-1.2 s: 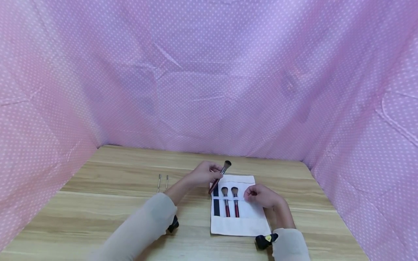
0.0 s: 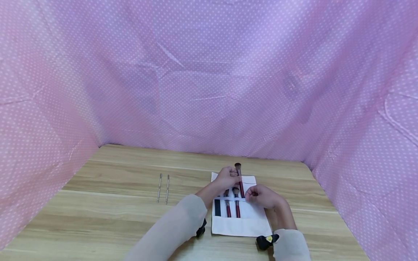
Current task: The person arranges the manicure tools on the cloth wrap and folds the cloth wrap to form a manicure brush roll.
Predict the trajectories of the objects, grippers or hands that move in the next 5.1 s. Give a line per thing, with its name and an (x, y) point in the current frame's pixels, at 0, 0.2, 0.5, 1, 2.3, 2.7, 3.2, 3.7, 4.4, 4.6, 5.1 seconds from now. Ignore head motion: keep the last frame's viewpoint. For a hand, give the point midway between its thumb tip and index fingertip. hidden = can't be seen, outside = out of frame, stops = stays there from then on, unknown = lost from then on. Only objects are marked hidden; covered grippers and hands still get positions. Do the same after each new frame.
red-handled brush: (240, 181) (240, 181) (241, 183) (243, 188) (244, 200) stops
left hand: (239, 177) (239, 178) (241, 180) (243, 184) (244, 188) (244, 188) (245, 190) stops

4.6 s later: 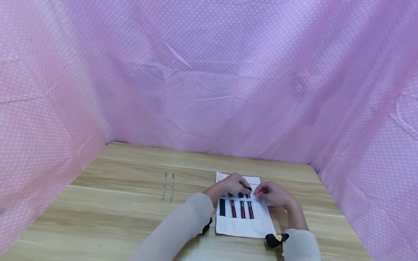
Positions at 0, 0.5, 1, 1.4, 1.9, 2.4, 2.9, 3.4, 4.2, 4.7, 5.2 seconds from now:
thin metal manicure tool: (165, 186) (165, 186) (165, 186) (165, 186) (165, 186) (165, 186) (167, 188) (163, 185) (163, 183) (171, 179) (193, 175)
left hand: (250, 193) (250, 193) (245, 183) (232, 178) (212, 173) (178, 171) (165, 180) (161, 181) (162, 179) (169, 175) (190, 167)

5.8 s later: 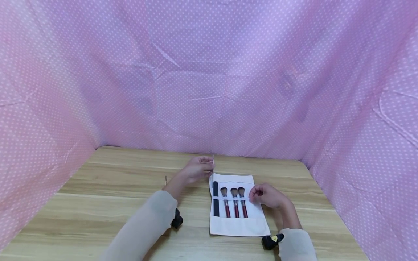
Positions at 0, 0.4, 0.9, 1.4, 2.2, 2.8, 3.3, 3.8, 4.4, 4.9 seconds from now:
thin metal manicure tool: (212, 170) (227, 173) (242, 177) (245, 180) (245, 184) (247, 192) (248, 197) (249, 203) stops
left hand: (212, 165) (226, 166) (242, 171) (245, 174) (244, 176) (246, 181) (246, 183) (246, 188) (246, 193) (246, 186)

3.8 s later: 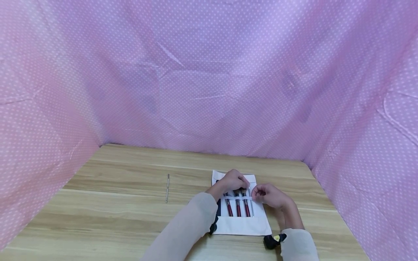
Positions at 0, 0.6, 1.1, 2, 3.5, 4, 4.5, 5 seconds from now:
left hand: (248, 188) (248, 193) (249, 185) (206, 169) (168, 181) (169, 181) (173, 180) (173, 180)

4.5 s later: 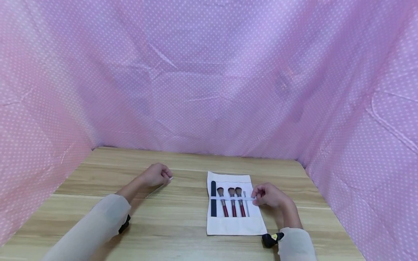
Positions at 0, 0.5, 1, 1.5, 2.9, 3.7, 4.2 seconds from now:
thin metal manicure tool: (161, 187) (160, 187) (159, 188) (161, 188) (206, 173) (242, 171) (249, 180)
left hand: (167, 182) (168, 182) (164, 186) (164, 188) (209, 167) (243, 167) (249, 173)

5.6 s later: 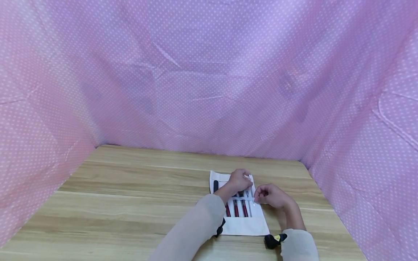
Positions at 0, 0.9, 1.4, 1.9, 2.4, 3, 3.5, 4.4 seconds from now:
red-handled brush: (243, 202) (243, 202) (243, 202) (243, 202) (243, 202) (243, 202) (239, 202) (229, 199)
thin metal manicure tool: (252, 191) (254, 201) (254, 204) (254, 204) (254, 205) (254, 205) (248, 202) hidden
white cloth wrap: (236, 204) (236, 204) (236, 204) (236, 204) (236, 204) (237, 206) (233, 206) (226, 206)
left hand: (252, 182) (251, 190) (252, 194) (252, 191) (238, 184) (228, 190) (221, 192) (210, 196)
right hand: (256, 202) (256, 201) (256, 202) (256, 202) (257, 203) (256, 202) (250, 197) (221, 206)

